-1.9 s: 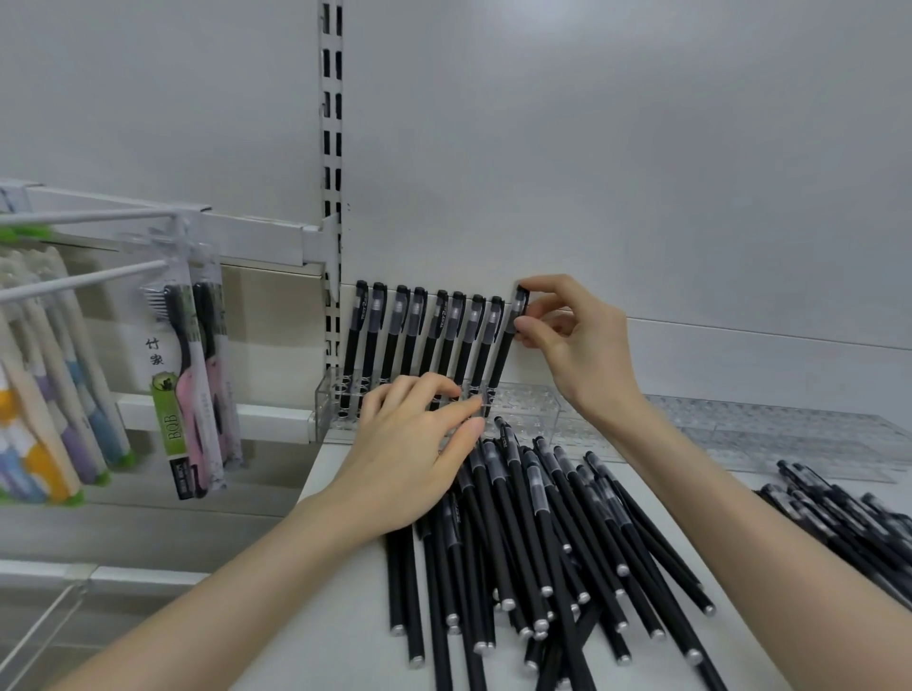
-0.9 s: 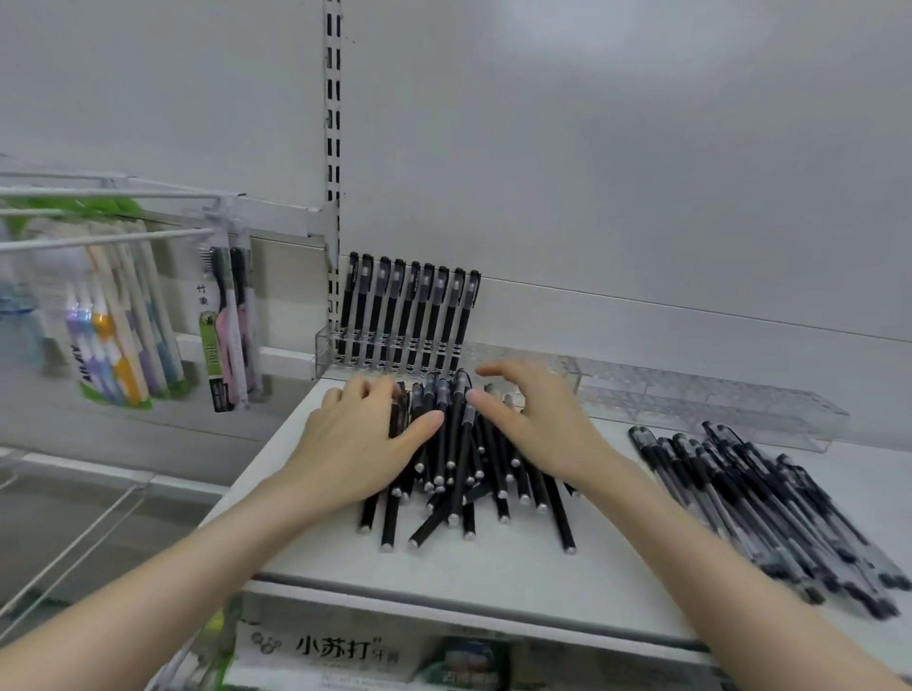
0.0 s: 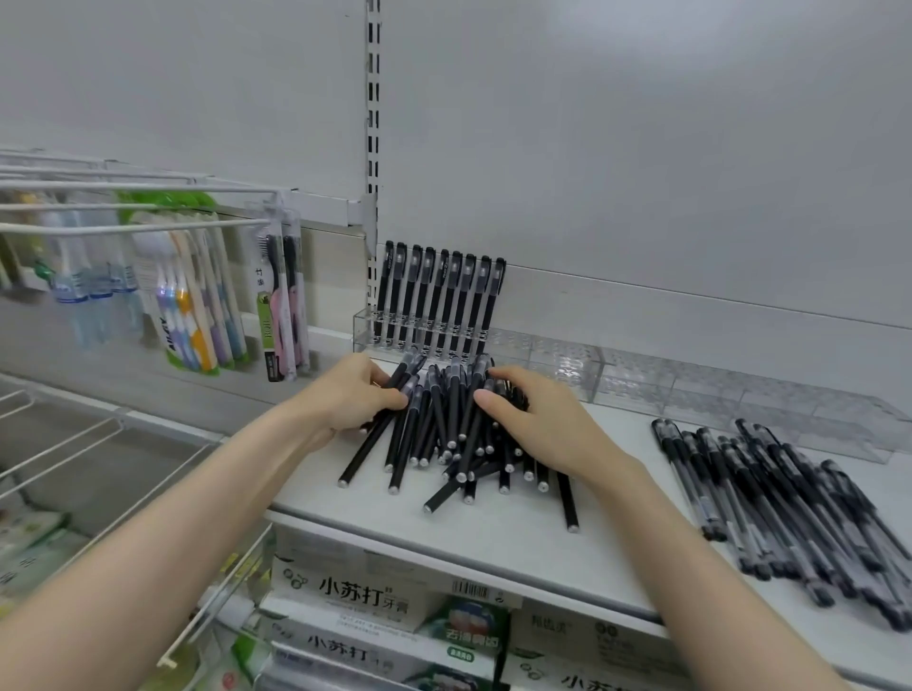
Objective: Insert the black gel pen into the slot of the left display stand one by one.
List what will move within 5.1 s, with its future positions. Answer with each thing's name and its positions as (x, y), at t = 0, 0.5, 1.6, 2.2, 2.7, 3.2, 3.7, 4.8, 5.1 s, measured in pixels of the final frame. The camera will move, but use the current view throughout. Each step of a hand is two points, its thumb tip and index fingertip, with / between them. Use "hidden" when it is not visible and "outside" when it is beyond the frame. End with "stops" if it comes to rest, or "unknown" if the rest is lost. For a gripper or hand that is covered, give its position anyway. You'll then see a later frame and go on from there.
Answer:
black gel pen: hidden (425, 336) (472, 279) (480, 292) (458, 279) stops
black gel pen: hidden (426, 315) (421, 253) (445, 274) (465, 273) (505, 258) (492, 289) (470, 277) (470, 277)
black gel pen: hidden (427, 317) (439, 267) (456, 286) (456, 284) (445, 278) (459, 287) (545, 270) (538, 278)
black gel pen: hidden (417, 307) (424, 252) (443, 274) (445, 266) (428, 259) (442, 266) (449, 277) (460, 280)
left hand: (407, 399)/(402, 407) (441, 330)/(448, 342) (441, 279)/(447, 295) (456, 297)/(461, 312) (457, 297)/(460, 310) (441, 282)/(451, 299) (454, 292)/(455, 313) (444, 287)/(460, 306) (454, 297)/(468, 310)
right hand: (478, 384)/(484, 363) (469, 334)/(468, 318) (511, 260)/(511, 244) (512, 277)/(513, 263) (506, 276)/(516, 246) (553, 252)/(563, 223) (525, 283)/(523, 258) (565, 248)/(581, 219) (554, 258)/(558, 227)

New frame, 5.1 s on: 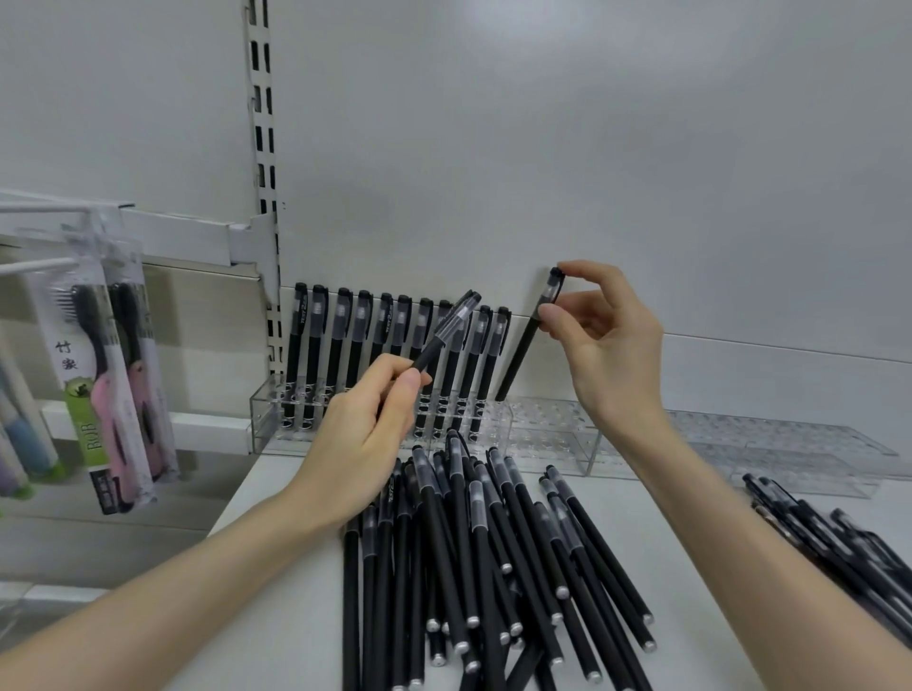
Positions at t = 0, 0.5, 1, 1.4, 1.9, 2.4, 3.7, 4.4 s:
black gel pen: (529, 335) (508, 371) stops
black gel pen: (430, 352) (434, 357) (458, 360) (554, 325) (526, 366) (525, 378) stops
left hand: (415, 370)/(436, 385) (420, 380)/(439, 383) (463, 408)/(458, 381) (452, 412)/(471, 402) (450, 414)/(468, 421) (458, 401)/(443, 459) (485, 542)/(434, 561) (482, 502)/(492, 499)
right hand: (542, 305)/(555, 267) (515, 333)/(518, 304) (473, 344)/(489, 295) (573, 297)/(593, 251) (537, 338)/(537, 300) (542, 348)/(533, 311) (568, 544)/(539, 524) (554, 483)/(532, 451)

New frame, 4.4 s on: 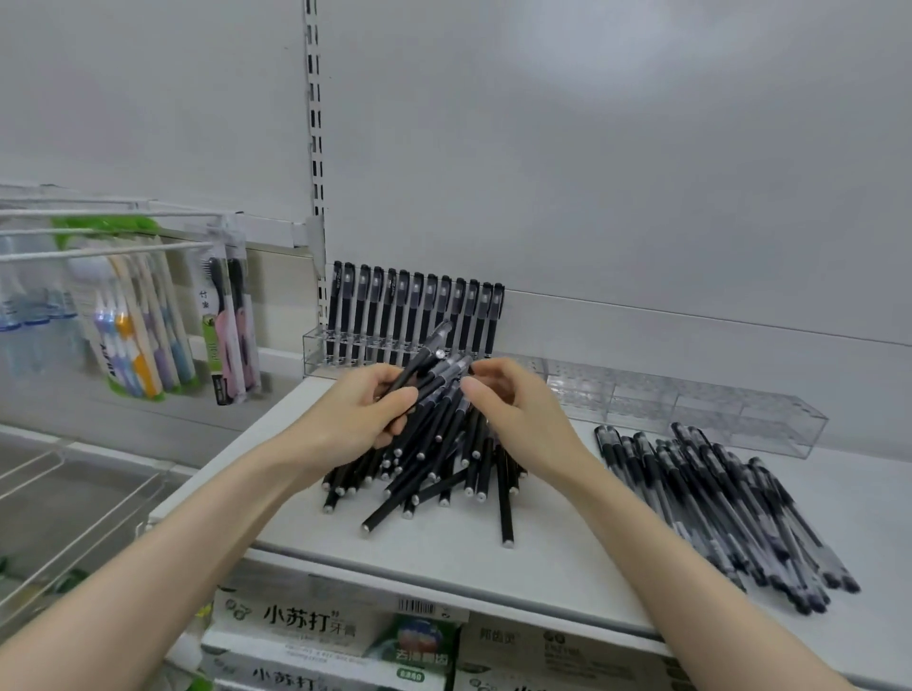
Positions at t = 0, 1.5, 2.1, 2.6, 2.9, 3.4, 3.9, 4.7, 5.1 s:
black gel pen: (420, 399) (503, 331) (520, 299) (513, 315) (509, 332) hidden hidden (496, 329) (496, 329)
black gel pen: (412, 388) (436, 326) (443, 315) (441, 311) (437, 308) (451, 322) (463, 316) (526, 301) (520, 324)
black gel pen: (409, 370) (437, 309) (437, 309) (433, 303) (429, 301) (444, 318) (447, 318) (431, 308) (437, 310)
left hand: (415, 384)/(427, 389) (438, 322)/(442, 346) (436, 319)/(447, 337) (430, 319)/(438, 337) (425, 316)/(435, 334) (445, 336)/(448, 346) (442, 333)/(450, 352) (427, 320)/(437, 339) (425, 322)/(443, 333)
right hand: (462, 377)/(460, 364) (520, 293)/(542, 265) (518, 273)/(535, 245) (508, 289)/(521, 265) (514, 303)/(514, 283) (469, 308)/(481, 284) (471, 306)/(495, 278) (543, 282)/(545, 252) (534, 302)/(531, 276)

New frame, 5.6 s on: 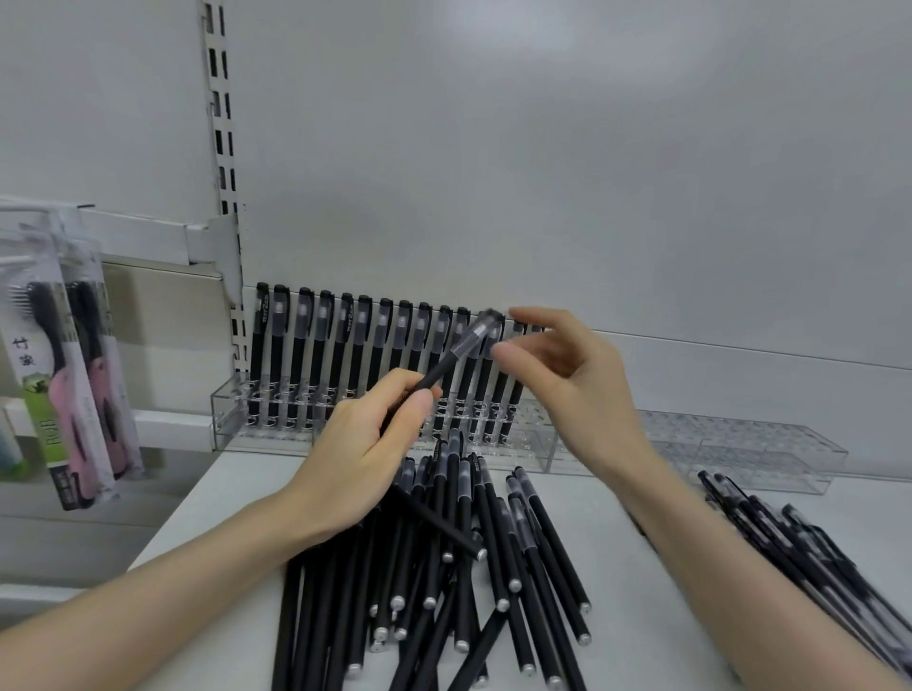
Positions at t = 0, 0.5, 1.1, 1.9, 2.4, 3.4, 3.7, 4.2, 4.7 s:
black gel pen: (443, 368) (478, 372) (569, 339) (541, 371) (541, 370) (540, 381) (528, 379) stops
left hand: (429, 392)/(451, 399) (464, 422)/(457, 408) (452, 433)/(467, 403) (447, 430)/(470, 401) (447, 429)/(470, 401) (458, 415)/(469, 419) (435, 434)/(435, 435) (371, 545)/(314, 478) (329, 558)/(296, 549)
right hand: (496, 350)/(502, 316) (492, 357)/(500, 310) (583, 313)/(605, 278) (560, 340)/(556, 310) (563, 339)/(557, 309) (560, 354)/(558, 320) (532, 381)/(532, 376) (390, 507)/(391, 462) (406, 501)/(417, 504)

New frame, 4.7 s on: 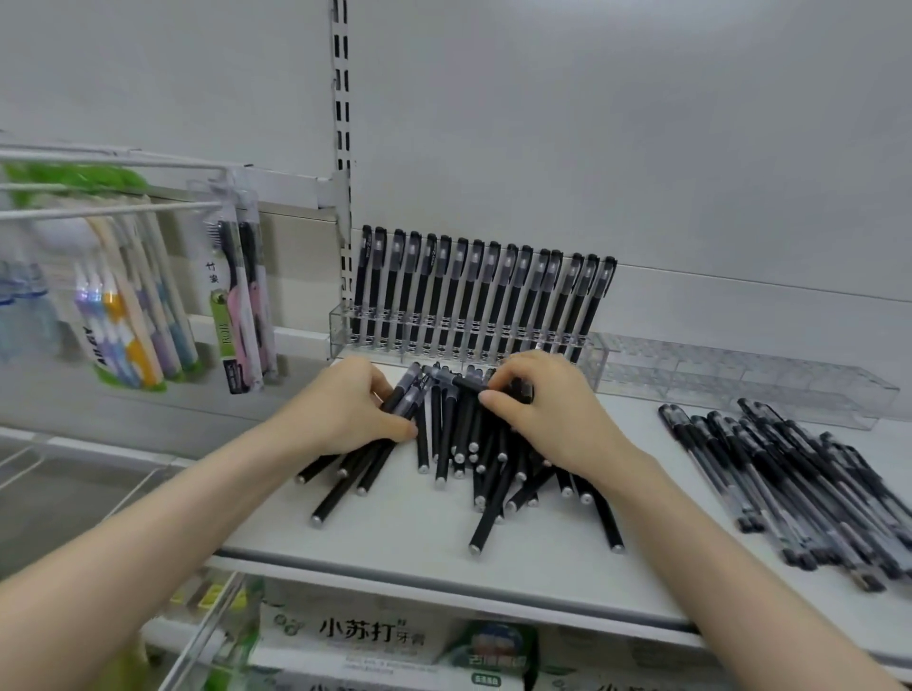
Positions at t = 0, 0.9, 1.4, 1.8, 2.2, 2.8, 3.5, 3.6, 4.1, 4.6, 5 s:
black gel pen: (382, 453) (443, 380) (413, 296) (363, 271) (351, 235) (344, 266) (325, 263) stops
black gel pen: hidden (408, 405) (370, 352) (314, 303) (287, 299) (292, 300) (318, 288) (319, 290) (362, 240) (356, 269) (352, 276)
black gel pen: hidden (396, 412) (363, 357) (313, 318) (290, 317) (291, 334) (309, 324) (310, 321) (290, 333) (307, 323) (315, 310)
black gel pen: hidden (407, 370) (363, 311) (300, 279) (271, 275) (279, 295) (289, 289) (290, 288) (280, 300) (289, 303) (290, 300)
left hand: (421, 424)/(397, 417) (450, 360)/(452, 375) (403, 302)/(415, 315) (331, 275)/(337, 278) (300, 265)/(315, 284) (303, 283)/(325, 297) (329, 288)/(341, 320) (323, 283)/(352, 306) (300, 290)/(314, 307) (307, 293)/(334, 301) (313, 295)/(334, 304)
right hand: (477, 389)/(485, 395) (486, 376)/(486, 368) (423, 262)/(441, 257) (375, 223)/(391, 208) (369, 207)/(377, 179) (353, 235)/(356, 218) (334, 248)/(350, 230) (341, 248)/(353, 227) (379, 210)/(389, 183) (376, 237)/(373, 217) (366, 238)/(375, 227)

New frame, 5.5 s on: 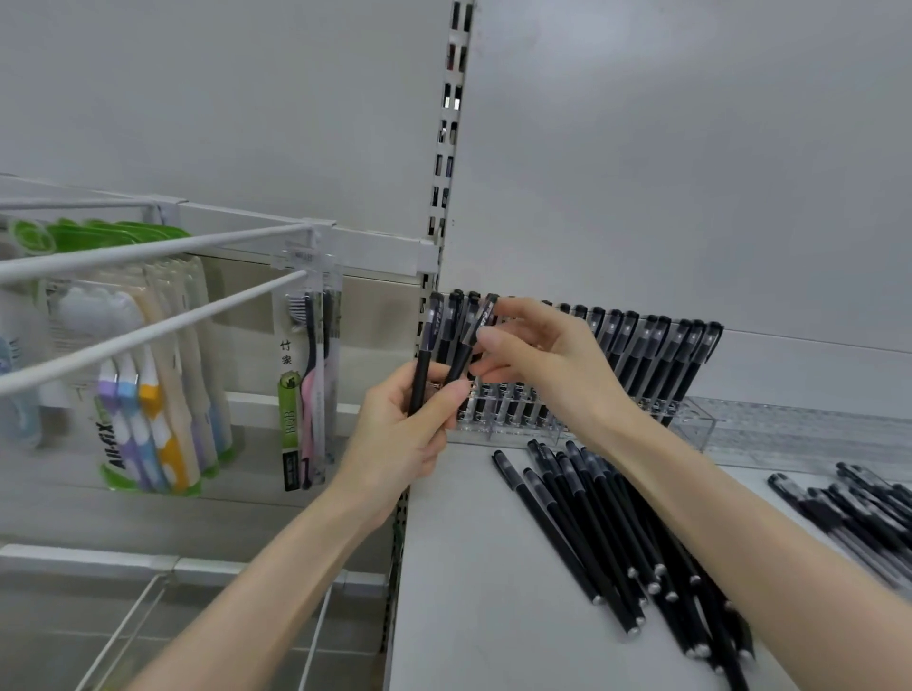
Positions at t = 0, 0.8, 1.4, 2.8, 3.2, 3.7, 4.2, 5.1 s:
black gel pen: (460, 363) (496, 323) (483, 345) hidden (479, 352) stops
black gel pen: (419, 378) (415, 380) (425, 380) (483, 363) (524, 327) (501, 348) (498, 356) (553, 385)
left hand: (463, 381)/(466, 381) (415, 376)/(439, 371) (423, 383)/(447, 376) (473, 388)/(495, 392) (481, 416)/(477, 393) (491, 427)/(476, 400) (490, 427)/(475, 404) (649, 519)/(577, 488)
right hand: (481, 331)/(482, 300) (507, 292)/(520, 252) (499, 310)/(497, 281) (497, 337)/(507, 300) (542, 288)/(558, 251) (516, 315)/(516, 289) (515, 322)/(513, 301) (649, 472)/(629, 450)

